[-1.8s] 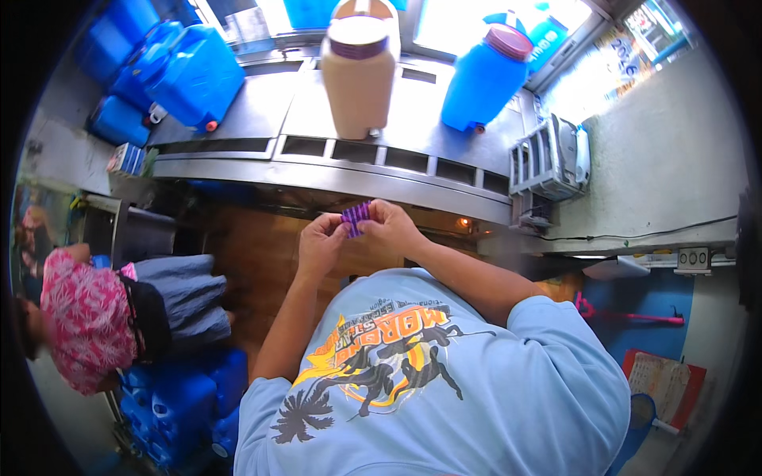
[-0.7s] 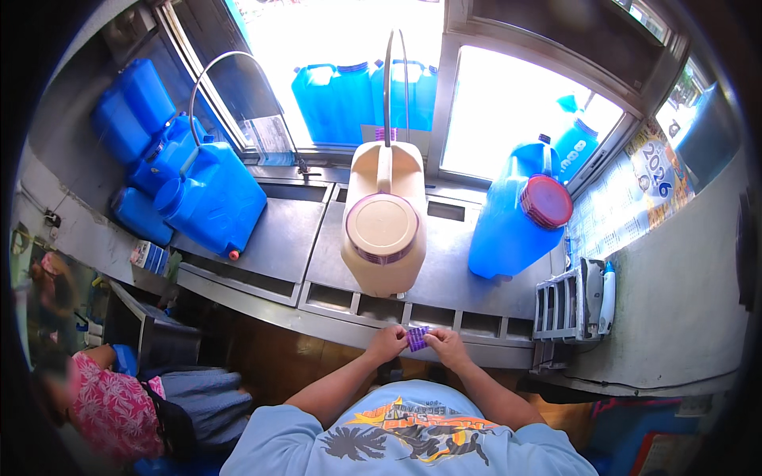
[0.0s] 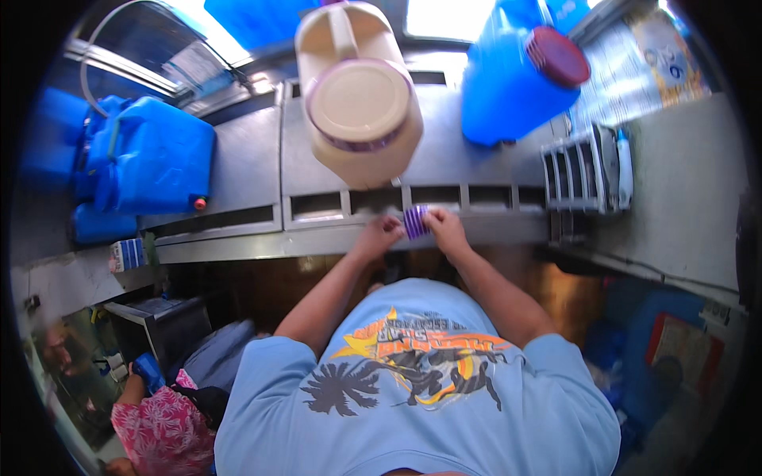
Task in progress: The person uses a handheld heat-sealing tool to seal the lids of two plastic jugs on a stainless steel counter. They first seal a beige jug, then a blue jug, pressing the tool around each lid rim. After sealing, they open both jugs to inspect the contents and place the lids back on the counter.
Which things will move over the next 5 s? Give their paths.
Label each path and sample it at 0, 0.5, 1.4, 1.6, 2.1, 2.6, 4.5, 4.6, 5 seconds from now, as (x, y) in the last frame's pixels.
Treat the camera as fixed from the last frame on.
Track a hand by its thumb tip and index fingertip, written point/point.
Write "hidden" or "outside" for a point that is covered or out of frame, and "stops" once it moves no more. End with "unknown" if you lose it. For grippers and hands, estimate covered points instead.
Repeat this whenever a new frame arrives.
small purple shrink seal: (416, 221) (395, 187) (393, 184) (389, 186) stops
white heat gun with blue nozzle: (625, 167) (625, 167) (625, 167) (625, 167) (624, 164) (634, 180) (464, 204) (464, 204) (453, 191)
left hand: (403, 232)/(399, 230) (388, 208)/(384, 205) (395, 204)/(392, 197) (387, 193)/(386, 201) (388, 191)/(391, 199) (387, 189)/(389, 197) (383, 183)/(388, 188) (382, 182)/(388, 188) (375, 176)/(389, 186)
right hand: (424, 218)/(423, 219) (385, 201)/(398, 183) (379, 202)/(389, 189) (413, 205)/(411, 186) (620, 179)/(632, 172) (630, 190)/(628, 187) (485, 216)/(464, 205) (485, 215)/(463, 204) (467, 207)/(455, 196)

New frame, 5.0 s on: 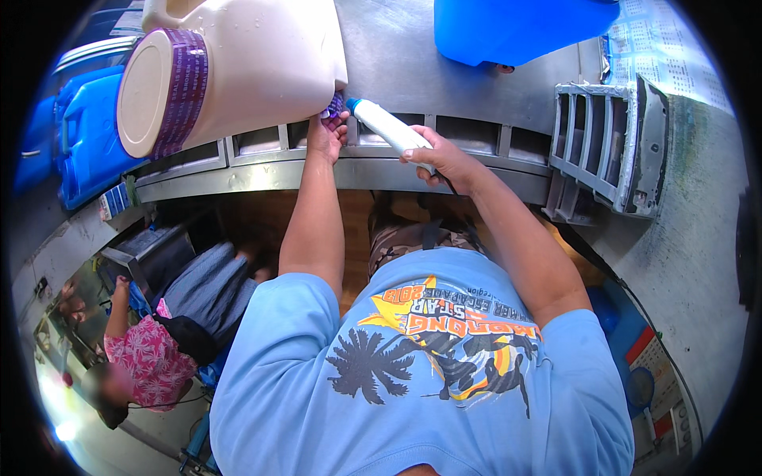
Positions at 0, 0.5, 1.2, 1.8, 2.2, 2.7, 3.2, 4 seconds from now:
small purple shrink seal: (332, 108) (333, 108) (333, 111) (334, 109) (327, 118) (336, 124) (330, 125) (318, 114)
white heat gun with blue nozzle: (392, 132) (390, 127) (392, 129) (392, 133) (386, 121) (376, 131) (380, 135) (361, 145)
left hand: (315, 103)/(338, 111) (316, 102)/(339, 109) (316, 104)/(340, 109) (316, 103)/(338, 108) (322, 103)/(347, 112) (337, 99)/(355, 100) (337, 96)/(352, 100) (311, 137)/(325, 140)
right hand: (406, 157)/(403, 135) (402, 151)/(405, 132) (410, 146)/(407, 132) (411, 149)/(406, 136) (416, 134)/(408, 122) (423, 129)/(412, 118) (432, 137)/(424, 124) (406, 157)/(403, 137)

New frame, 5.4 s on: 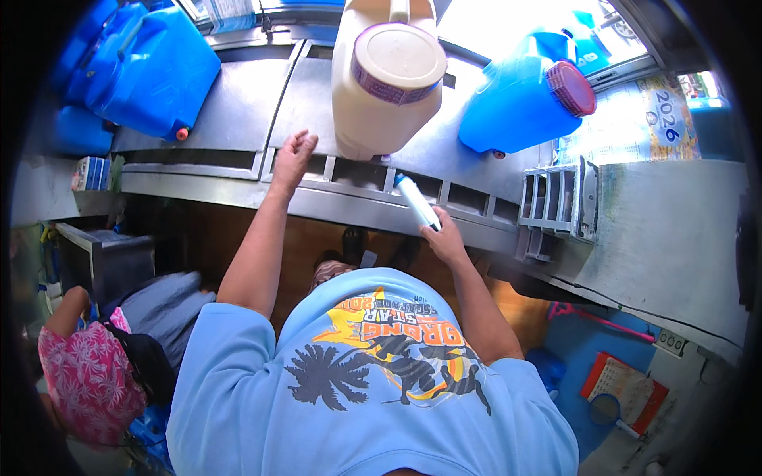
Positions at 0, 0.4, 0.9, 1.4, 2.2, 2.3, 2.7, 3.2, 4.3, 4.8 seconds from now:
white heat gun with blue nozzle: (418, 203) (492, 172) (520, 130) (509, 111) (504, 111) (506, 114) (511, 127) (528, 115) (531, 122) (521, 110)
left hand: (317, 136)/(309, 131) (419, 97)/(418, 10) (416, 108)/(423, 36) (412, 104)/(419, 36) (414, 98)/(413, 22) (407, 102)/(394, 19) (383, 112)/(370, 53) (416, 116)/(339, 35) unknown
right hand: (422, 227)/(432, 207) (500, 203)/(501, 184) (542, 163)/(531, 139) (545, 147)/(524, 119) (543, 153)/(523, 121) (544, 158)/(524, 125) (549, 168)/(529, 134) (570, 159)/(551, 119) (586, 167)/(566, 107) (584, 155)/(556, 91)

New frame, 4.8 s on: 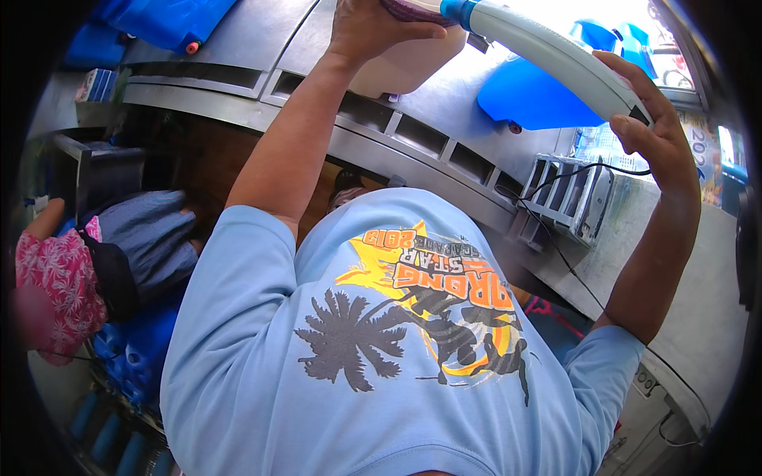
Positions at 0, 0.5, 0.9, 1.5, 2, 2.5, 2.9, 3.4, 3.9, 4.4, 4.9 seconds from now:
white heat gun with blue nozzle: (555, 57) (575, 59) (559, 47) (521, 15) (542, 11) outside outside (569, 11) (525, 92) (521, 92) (519, 91)
right hand: (619, 124)/(599, 53) (634, 127)/(618, 68) (631, 114)/(614, 52) (601, 71)/(571, 10) (610, 64)/(592, 8) (607, 38)/(591, 2) outside (620, 48)/(602, 14) (569, 150)/(558, 104) (568, 144)/(555, 102) (564, 144)/(550, 101)

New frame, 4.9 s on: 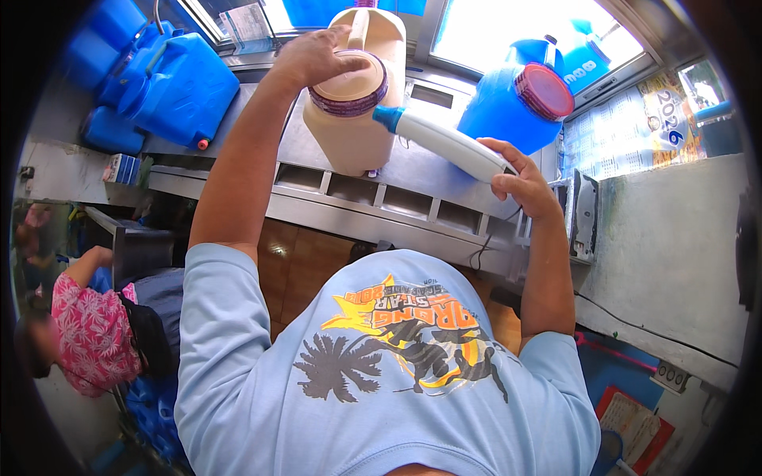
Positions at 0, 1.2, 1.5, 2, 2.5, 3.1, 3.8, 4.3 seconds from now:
white heat gun with blue nozzle: (446, 142) (466, 112) (456, 119) (435, 143) (450, 126) (446, 135) (421, 155) (450, 143)
left hand: (371, 67)/(346, 29) (366, 64)/(341, 39) (371, 60)/(347, 36) (372, 66)/(342, 35) (347, 64)/(318, 42) (346, 66)/(306, 39) (367, 64)/(343, 40) (328, 48)/(299, 61)
right hand: (496, 175)/(481, 139) (499, 147)/(483, 120) (495, 155)/(477, 126) (484, 165)/(466, 135) (485, 165)/(469, 136) (478, 177)/(469, 142) (463, 192)/(455, 151) (478, 192)/(476, 151)

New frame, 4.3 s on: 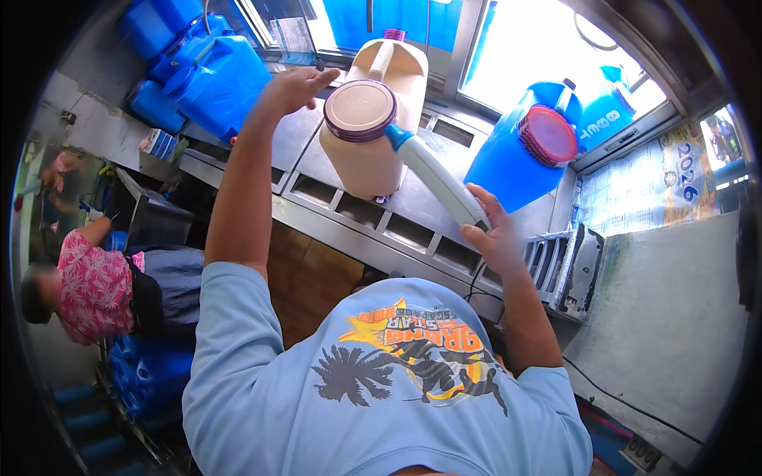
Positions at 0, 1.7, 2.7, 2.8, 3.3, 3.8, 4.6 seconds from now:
white heat gun with blue nozzle: (439, 178) (445, 57) (433, 51) (433, 51) (432, 50) (434, 46) (429, 37)
left hand: (342, 76)/(322, 83) (400, 38)/(399, 38) (385, 38)/(393, 30) (385, 39)/(393, 29) (386, 40)/(394, 26) (390, 41)/(399, 26) (382, 37)/(388, 23)
right hand: (459, 230)/(466, 189) (462, 78)/(472, 69) (446, 69)/(460, 59) (445, 68)/(459, 59) (445, 66)/(459, 57) (453, 57)/(468, 52) (445, 41)/(460, 33)

